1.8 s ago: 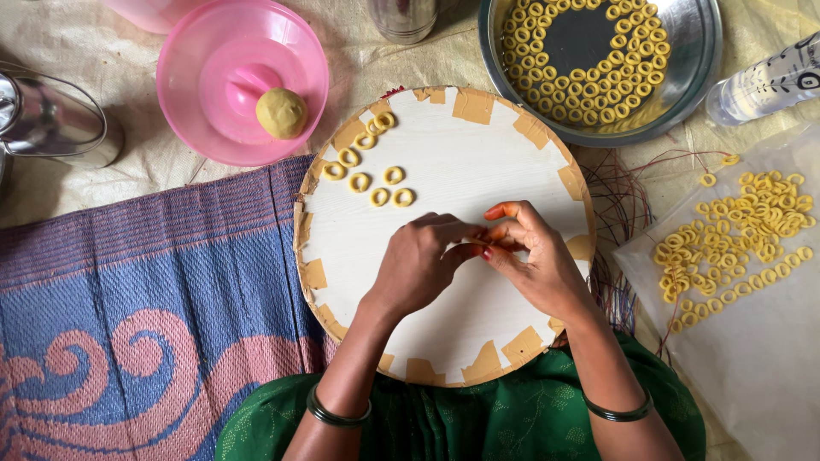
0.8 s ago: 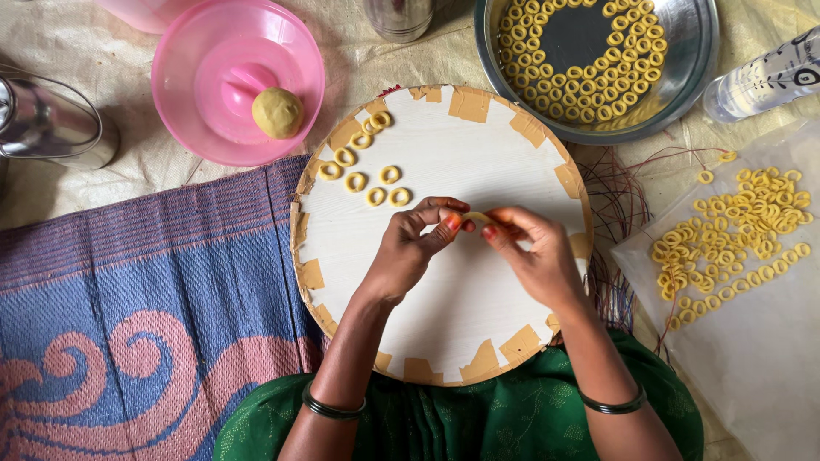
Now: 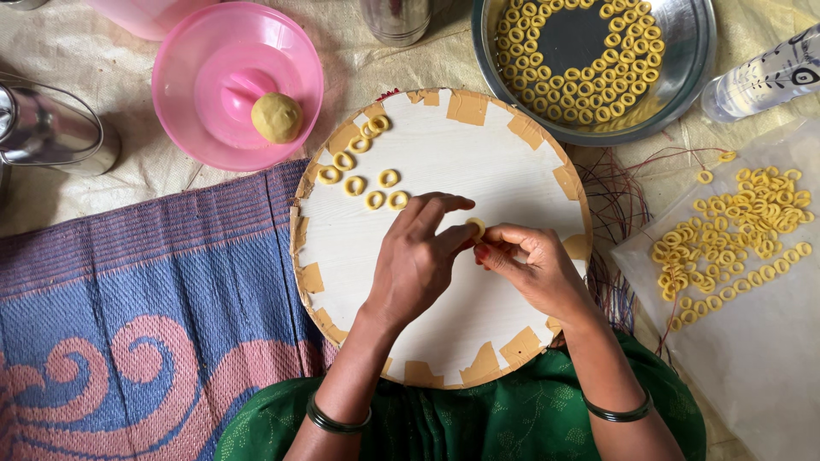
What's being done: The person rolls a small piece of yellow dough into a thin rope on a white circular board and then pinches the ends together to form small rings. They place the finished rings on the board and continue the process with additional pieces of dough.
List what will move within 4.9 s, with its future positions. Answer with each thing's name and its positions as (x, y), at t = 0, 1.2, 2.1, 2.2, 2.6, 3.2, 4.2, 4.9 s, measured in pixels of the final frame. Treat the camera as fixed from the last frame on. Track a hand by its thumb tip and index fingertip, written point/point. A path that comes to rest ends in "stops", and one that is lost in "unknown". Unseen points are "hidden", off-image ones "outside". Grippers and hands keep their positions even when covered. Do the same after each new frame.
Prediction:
yellow dough ring: (475, 229) (439, 207) (432, 215) (431, 216) (430, 210) (453, 213) (480, 229) (476, 240)
left hand: (463, 240)/(474, 227) (436, 223)/(442, 214) (423, 218)/(437, 213) (424, 218)/(435, 216) (430, 221)/(438, 208) (459, 232)/(463, 220) (471, 238)/(471, 222) (466, 238)/(473, 233)
right hand: (478, 251)/(473, 252) (488, 235)/(481, 231) (485, 239)/(478, 233) (485, 240)/(477, 233) (483, 240)/(476, 235) (483, 235)/(475, 218) (486, 240)/(477, 228) (487, 240)/(481, 228)

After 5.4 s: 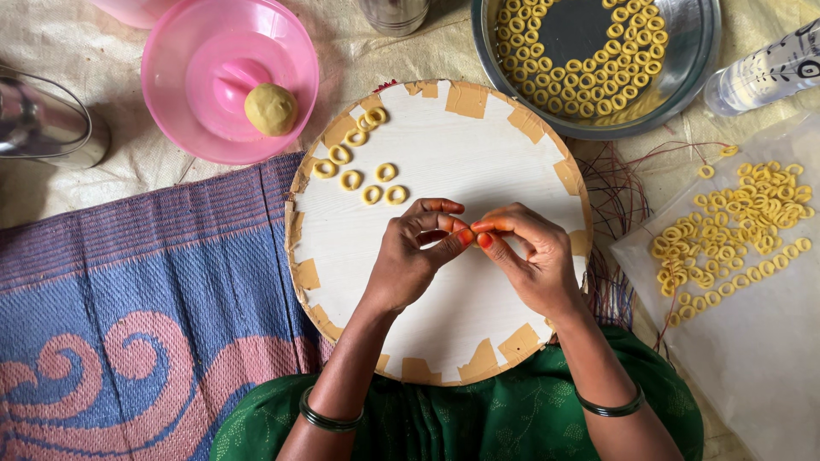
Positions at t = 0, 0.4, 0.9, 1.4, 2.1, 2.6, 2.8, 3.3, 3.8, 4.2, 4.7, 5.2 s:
yellow dough ring: (475, 237) (473, 233) (477, 228) (474, 231) (472, 231) (470, 230) (479, 219) (455, 216) (449, 220) (405, 163) stops
smaller yellow dough piece: hidden hidden hidden hidden hidden hidden (469, 260) (469, 260) (469, 260) (469, 260) (444, 284) hidden
left hand: (468, 238)/(470, 237) (465, 234)/(469, 231) (466, 233)/(471, 227) (466, 236)/(469, 230) (464, 240)/(468, 233) (463, 237)/(469, 230) (440, 215)/(445, 199) (410, 201)/(414, 184) (325, 176)/(325, 158) (298, 173)/(301, 155) (312, 176)/(315, 157) (332, 174)/(335, 158)
right hand: (480, 240)/(475, 228) (480, 235)/(478, 222) (483, 236)/(481, 219) (480, 235)/(477, 217) (476, 239)/(472, 221) (478, 240)/(475, 223) (487, 220)/(490, 205) (482, 243)/(484, 235) (451, 219)/(449, 210) (420, 191)/(415, 179) (455, 284)/(456, 266) (409, 145)/(427, 86)

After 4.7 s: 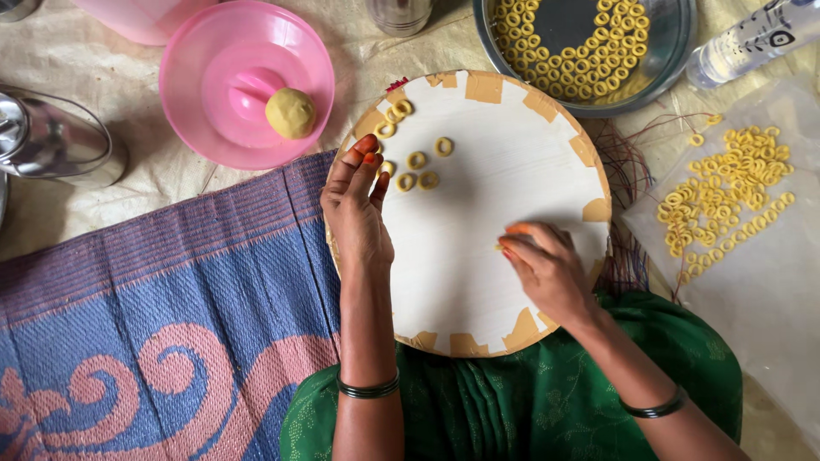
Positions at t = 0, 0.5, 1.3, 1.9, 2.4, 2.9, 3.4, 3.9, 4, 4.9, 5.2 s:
smaller yellow dough piece: (501, 247) hidden hidden hidden hidden hidden hidden (505, 185) (505, 185) (509, 187) (502, 182)
left hand: (369, 158)/(368, 142) (385, 156)/(385, 142) (392, 156)/(393, 142) (396, 159)/(398, 145) (400, 158)/(403, 144) (402, 159)/(407, 145) (405, 158)/(409, 146) (410, 159)/(414, 147) (415, 159)/(420, 147) (496, 197)/(498, 194) (496, 190)/(504, 182)
right hand: (504, 251)/(502, 234) (453, 124)/(467, 68) (450, 184)/(460, 123) (450, 204)/(455, 144) (451, 204)/(457, 140) (448, 193)/(454, 133) (452, 190)/(453, 132) (519, 148)/(513, 138) (510, 185)/(512, 170) (524, 185)/(519, 171) (516, 190)/(512, 181)

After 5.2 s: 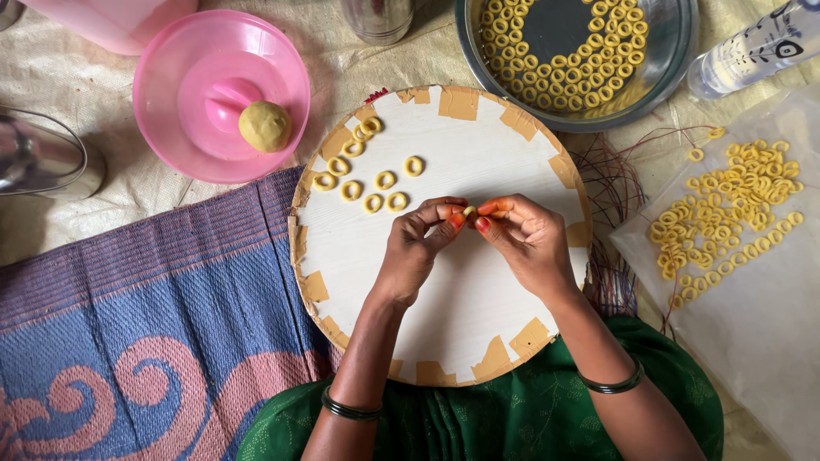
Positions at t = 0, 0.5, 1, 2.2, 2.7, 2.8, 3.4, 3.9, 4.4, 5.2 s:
smaller yellow dough piece: (469, 211) (475, 215) (482, 226) (464, 220) (464, 222) (468, 223) (473, 224) (470, 222) stops
left hand: (460, 221)/(470, 213) (469, 226)/(476, 218) (477, 240)/(480, 224) (469, 230)/(467, 227) stops
right hand: (482, 222)/(479, 211) (484, 234)/(486, 215) (491, 238)/(489, 214) (481, 230)/(475, 210) (486, 225)/(476, 212) (483, 226)/(473, 211) stops

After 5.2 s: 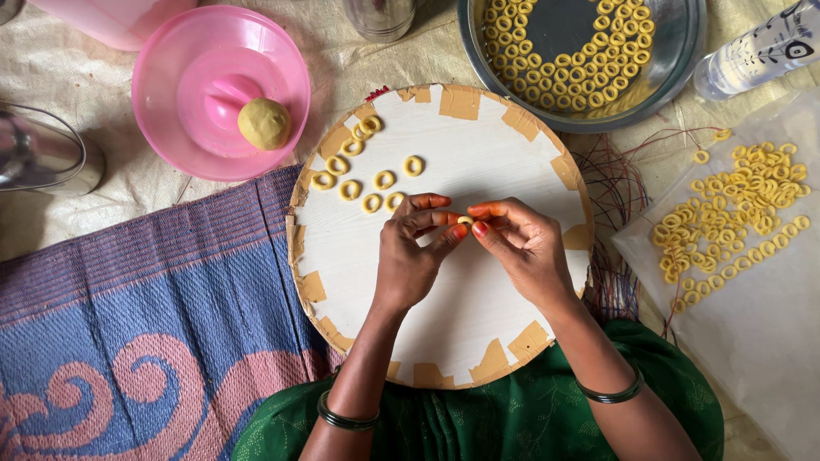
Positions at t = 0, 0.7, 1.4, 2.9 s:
yellow dough ring: (414, 165) (414, 165) (414, 165) (490, 210)
smaller yellow dough piece: (465, 222) (466, 222) hidden (496, 227)
left hand: (465, 232)/(462, 220) (465, 230)/(463, 222) (339, 185)/(330, 163) (464, 229)/(457, 199)
right hand: (476, 229)/(471, 214) (474, 232)/(469, 217) (431, 170)/(425, 162) (498, 212)/(490, 200)

